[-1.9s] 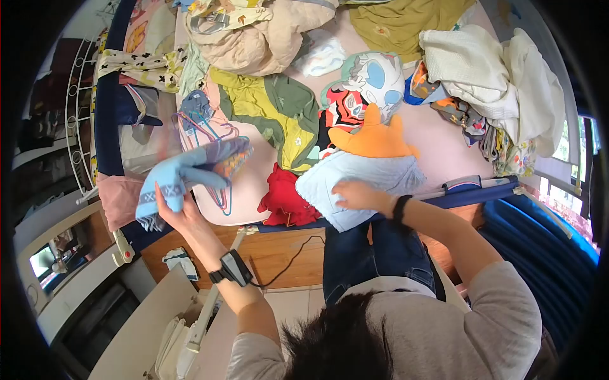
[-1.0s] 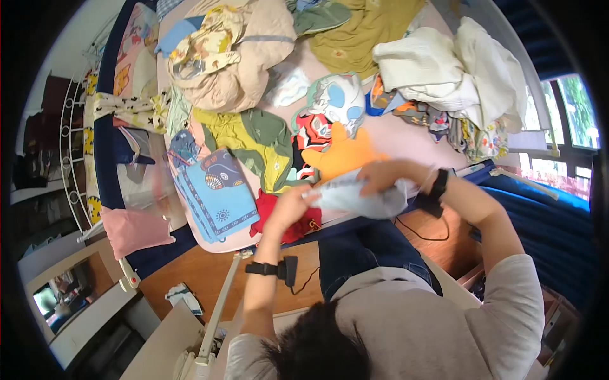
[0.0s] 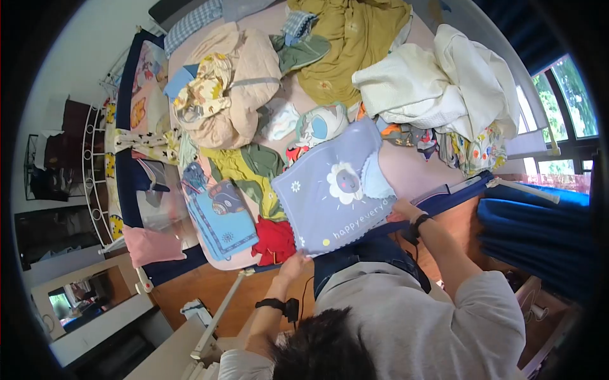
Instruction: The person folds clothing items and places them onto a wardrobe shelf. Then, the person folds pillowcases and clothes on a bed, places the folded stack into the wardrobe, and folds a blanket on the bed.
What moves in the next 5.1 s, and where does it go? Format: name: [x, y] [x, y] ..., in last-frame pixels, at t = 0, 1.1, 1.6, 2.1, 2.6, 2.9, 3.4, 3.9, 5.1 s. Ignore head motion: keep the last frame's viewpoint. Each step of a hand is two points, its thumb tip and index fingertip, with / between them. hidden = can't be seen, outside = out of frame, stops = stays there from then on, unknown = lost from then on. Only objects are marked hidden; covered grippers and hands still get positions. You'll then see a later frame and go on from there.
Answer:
lavender pillowcase with white flower print: [335, 190] [380, 160] [324, 128] [334, 198] [326, 165] [309, 196] [212, 214] [216, 220] [216, 220]
blue pillowcase with orange HAPPY lettering: [181, 81] [181, 81] [181, 81] [181, 81] [181, 81] [181, 81] [181, 81] [181, 81] [327, 199]
cream animal-print pillowcase: [205, 87] [205, 87] [205, 87] [205, 87] [205, 87] [205, 87] [205, 87] [212, 90] [310, 190]
left hand: [309, 256]/[304, 253] [282, 169]/[302, 167] [244, 165]/[246, 154] [301, 233]/[300, 234] [309, 215]/[316, 204] [284, 213]/[287, 206] [201, 244]/[201, 238] [195, 112]/[199, 117] [305, 227]/[301, 217]
right hand: [392, 204]/[389, 203] [445, 152]/[431, 123] [418, 103]/[411, 103] [396, 209]/[392, 198] [322, 216]/[306, 202] [301, 238]/[279, 222] [336, 188]/[330, 174] [369, 179]/[368, 170] [357, 187]/[351, 174]

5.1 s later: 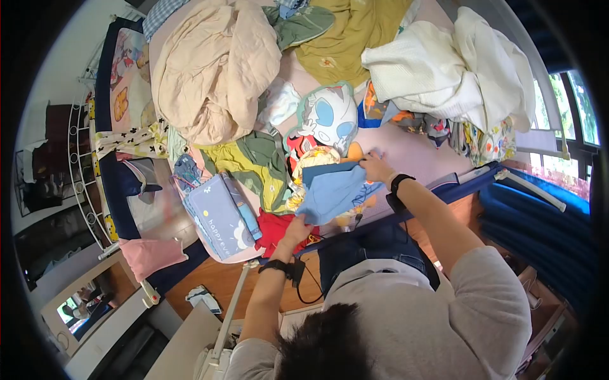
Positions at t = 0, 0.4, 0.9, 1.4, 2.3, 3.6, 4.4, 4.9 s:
blue pillowcase with orange HAPPY lettering: [335, 192] [376, 208] [345, 149] [313, 127] [359, 146] [385, 199] [326, 190] [340, 204]
left hand: [313, 225]/[308, 214] [360, 213]/[360, 190] [309, 198]/[276, 194] [132, 188]/[124, 188] [206, 233]/[202, 234] [393, 204]/[391, 202] [199, 253]/[190, 245] [310, 259]/[306, 258]
right hand: [368, 182]/[361, 167] [399, 219]/[385, 205] [441, 174]/[438, 164] [483, 148]/[481, 137] [505, 161]/[504, 157] [409, 228]/[417, 195] [483, 174]/[466, 162] [406, 215]/[404, 217]

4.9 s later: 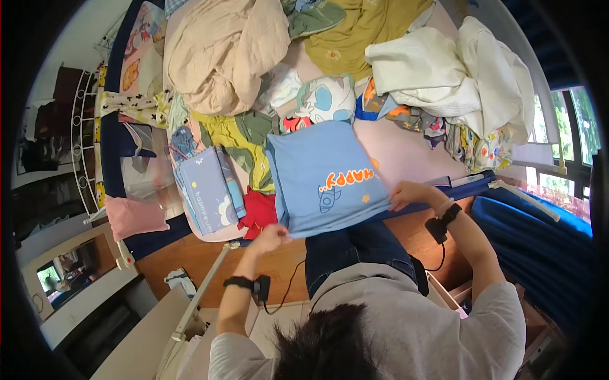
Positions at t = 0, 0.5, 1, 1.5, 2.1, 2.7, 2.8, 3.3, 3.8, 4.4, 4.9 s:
blue pillowcase with orange HAPPY lettering: [325, 179] [315, 154] [278, 149] [187, 187] [204, 193] stops
cream animal-print pillowcase: [312, 182] [312, 182] [312, 182] [312, 182] [309, 179] [437, 136] [444, 130] [454, 125] [379, 192] [385, 88] [356, 103]
left hand: [289, 237]/[285, 235] [280, 161]/[271, 165] [243, 174]/[248, 173] [207, 232]/[217, 230] [305, 195]/[282, 180] [420, 139]/[412, 112] [413, 117]/[409, 99] [363, 90]/[367, 95] [461, 192]/[457, 169] [213, 74]/[218, 62] [182, 97]/[189, 82]
right hand: [393, 200]/[391, 204] [360, 137]/[364, 137] [335, 118]/[328, 114] [202, 138]/[200, 129] [321, 179]/[317, 169] [472, 138]/[448, 119] [492, 129]/[473, 110] [472, 164]/[462, 144] [445, 184]/[431, 132] [529, 125]/[522, 98] [496, 93]/[498, 93]

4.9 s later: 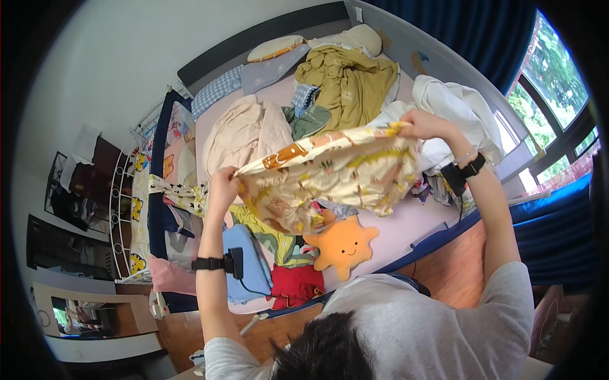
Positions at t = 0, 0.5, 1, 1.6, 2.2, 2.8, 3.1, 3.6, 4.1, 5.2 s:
cream animal-print pillowcase: [328, 176] [313, 172] [330, 235] [329, 227] [305, 240] [326, 267] [331, 267] [310, 247] [276, 255] [238, 254]
left hand: [233, 177]/[236, 170] [231, 231]/[231, 206] [304, 277]/[301, 272] [302, 256]/[297, 252] [296, 257]/[301, 254] [321, 291]/[332, 289] [316, 286]/[328, 283] [301, 251]/[298, 254] [265, 263]/[270, 259] [243, 256]/[232, 250]
right hand: [403, 133]/[408, 131] [416, 150]/[409, 141] [384, 222]/[390, 224] [361, 203]/[362, 198] [317, 236]/[320, 223] [354, 275]/[353, 278] [345, 256]/[341, 263] [327, 242]/[331, 239] [300, 257]/[292, 251] [332, 229]/[331, 225]

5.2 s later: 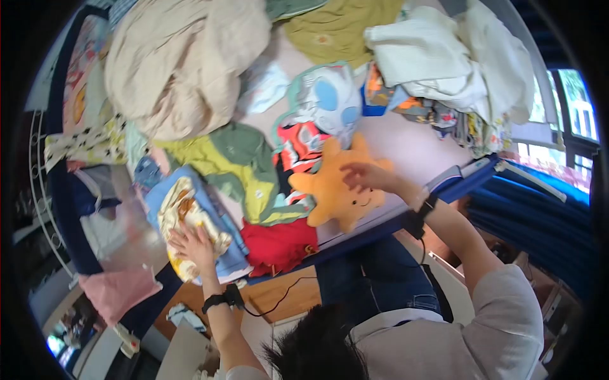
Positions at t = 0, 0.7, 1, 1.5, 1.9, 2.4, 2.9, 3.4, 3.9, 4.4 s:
cream animal-print pillowcase: [190, 226] [196, 238] stops
gray and orange Winnie the Pooh pillowcase: [407, 104] [384, 98] [487, 197] [502, 271] hidden hidden [566, 277] hidden [522, 268] [397, 232]
blue Ultraman-print pillowcase: [377, 104] [401, 96] [470, 141] [402, 264] [405, 89] [270, 56] [230, 167] stops
left hand: [198, 228]/[179, 222] [328, 228]/[318, 217] [456, 229]/[459, 182] [497, 272]/[516, 232] unknown
right hand: [351, 181]/[343, 170] [398, 91]/[396, 92] [526, 201]/[518, 189] [532, 306]/[547, 241] unknown

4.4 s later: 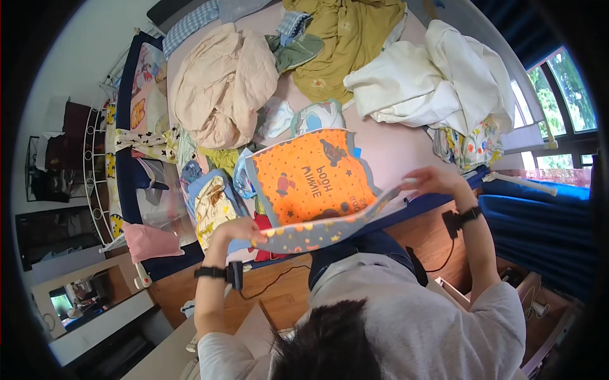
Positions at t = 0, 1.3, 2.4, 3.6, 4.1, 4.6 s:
gray and orange Winnie the Pooh pillowcase: [314, 190] [304, 185] [210, 218] [215, 222] stops
blue Ultraman-print pillowcase: [245, 173] [245, 173] [245, 173] [219, 66] [284, 146] [327, 216]
left hand: [263, 241]/[253, 240] [286, 203]/[284, 197] [187, 266]/[183, 262] [63, 111]/[63, 104] [117, 271]/[111, 273] [257, 308]/[251, 302]
right hand: [418, 188]/[409, 185] [334, 186]/[328, 171] [240, 221]/[239, 214] outside [513, 111]/[506, 109] [468, 191]/[467, 199]

